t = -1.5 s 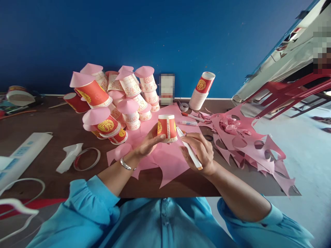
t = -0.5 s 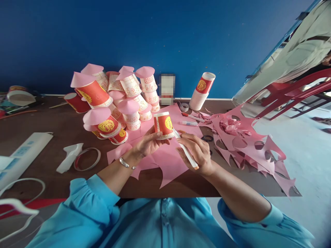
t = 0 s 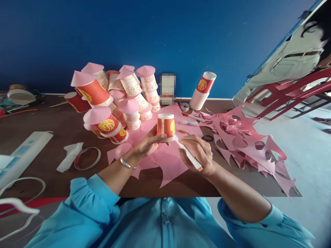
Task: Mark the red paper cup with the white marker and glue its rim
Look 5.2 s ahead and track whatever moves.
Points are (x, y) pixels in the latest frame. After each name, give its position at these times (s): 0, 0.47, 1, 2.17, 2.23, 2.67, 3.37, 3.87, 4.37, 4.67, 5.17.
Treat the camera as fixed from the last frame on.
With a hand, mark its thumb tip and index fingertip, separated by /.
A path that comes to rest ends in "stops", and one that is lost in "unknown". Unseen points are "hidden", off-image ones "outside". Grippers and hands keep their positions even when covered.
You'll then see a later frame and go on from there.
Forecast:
left hand: (168, 134)/(170, 124) (167, 135)/(170, 127) (164, 134)/(171, 126) (171, 138)/(171, 131) (173, 139)/(173, 132) (176, 137)/(168, 128) (171, 137)/(167, 137) (165, 132)/(172, 133) (164, 131)/(170, 133) (159, 128)/(170, 130) (161, 132)/(169, 133)

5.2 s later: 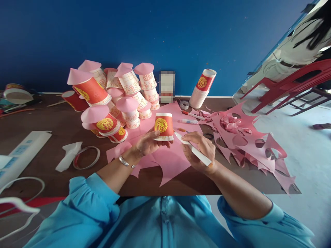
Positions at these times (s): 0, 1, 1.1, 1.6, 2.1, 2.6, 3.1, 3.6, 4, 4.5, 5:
red paper cup with gold emblem: (164, 127) (168, 127) (165, 126) (168, 127) (171, 130) stops
left hand: (161, 130)/(168, 132) (176, 137)/(169, 135) (173, 136)/(168, 135) (164, 132)/(167, 137) (167, 136)/(171, 134) (170, 138)/(170, 138) (172, 139)/(168, 139) (171, 139)/(168, 139) (172, 140)/(170, 138) stops

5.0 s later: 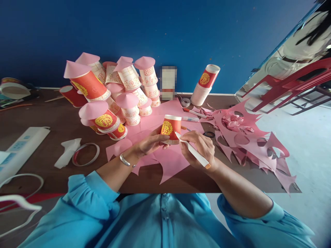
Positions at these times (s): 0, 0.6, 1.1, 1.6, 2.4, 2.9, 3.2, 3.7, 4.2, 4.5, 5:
right hand: (181, 140)/(179, 142) (182, 140)/(179, 143) (181, 142)/(178, 144) (181, 142)/(176, 143) (180, 142)/(178, 145) (180, 142)/(176, 145) (179, 143)/(176, 145) (181, 142)/(179, 145) (183, 140)/(180, 143) (183, 139)/(179, 143) (184, 141)/(184, 137)

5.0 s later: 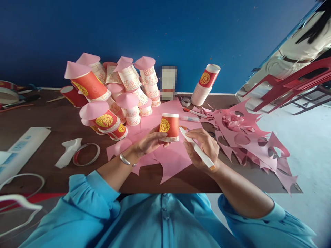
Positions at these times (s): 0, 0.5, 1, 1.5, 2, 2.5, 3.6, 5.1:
white marker-like tool with orange end: (198, 149) (196, 145) (193, 148) (192, 150) (195, 152) (193, 153) stops
left hand: (168, 134)/(169, 132) (162, 127)/(168, 127) (166, 133)/(170, 132) (170, 135)/(174, 125) (173, 137)/(175, 129) (176, 139)/(175, 130) stops
right hand: (184, 141)/(183, 136) (183, 139)/(180, 130) (181, 141)/(178, 133) (179, 142)/(175, 136) (181, 141)/(179, 141) (181, 141)/(179, 144) stops

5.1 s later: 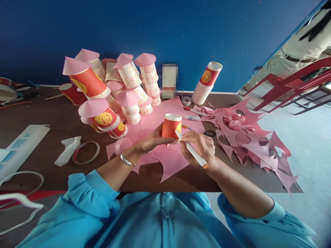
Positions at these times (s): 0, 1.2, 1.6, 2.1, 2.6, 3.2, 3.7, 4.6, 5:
white marker-like tool with orange end: (192, 150) (191, 151) (190, 152) (190, 152) (192, 151) (192, 150) (197, 146) (192, 146) (193, 149)
left hand: (178, 140)/(177, 129) (177, 139)/(175, 131) (177, 139)/(175, 131) (176, 138)/(178, 126) (176, 138)/(172, 132) (175, 138)/(174, 132) (171, 134)/(175, 124) (172, 133)/(176, 119) (171, 133)/(175, 123)
right hand: (181, 140)/(180, 143) (181, 141)/(179, 145) (180, 141)/(178, 144) (181, 141)/(179, 146) (182, 140)/(180, 144) (183, 139)/(181, 143) (184, 138)/(185, 132) (181, 140)/(179, 133) (180, 141)/(179, 136)

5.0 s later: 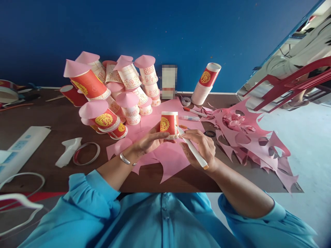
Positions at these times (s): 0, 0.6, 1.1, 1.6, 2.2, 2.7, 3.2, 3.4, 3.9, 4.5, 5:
left hand: (171, 133)/(175, 124) (174, 137)/(178, 125) (177, 139)/(180, 123) (175, 139)/(178, 124) (174, 138)/(178, 125) (176, 138)/(179, 126) (175, 138)/(179, 124) (176, 139)/(179, 123) (176, 138)/(179, 123) stops
right hand: (180, 141)/(178, 136) (180, 142)/(177, 142) (180, 141)/(177, 141) (180, 140)/(177, 141) (181, 139)/(178, 141) (180, 141)/(177, 142) (179, 140)/(177, 141) (180, 140)/(176, 142) (179, 140)/(175, 143) (179, 140)/(176, 143) (181, 139)/(178, 141)

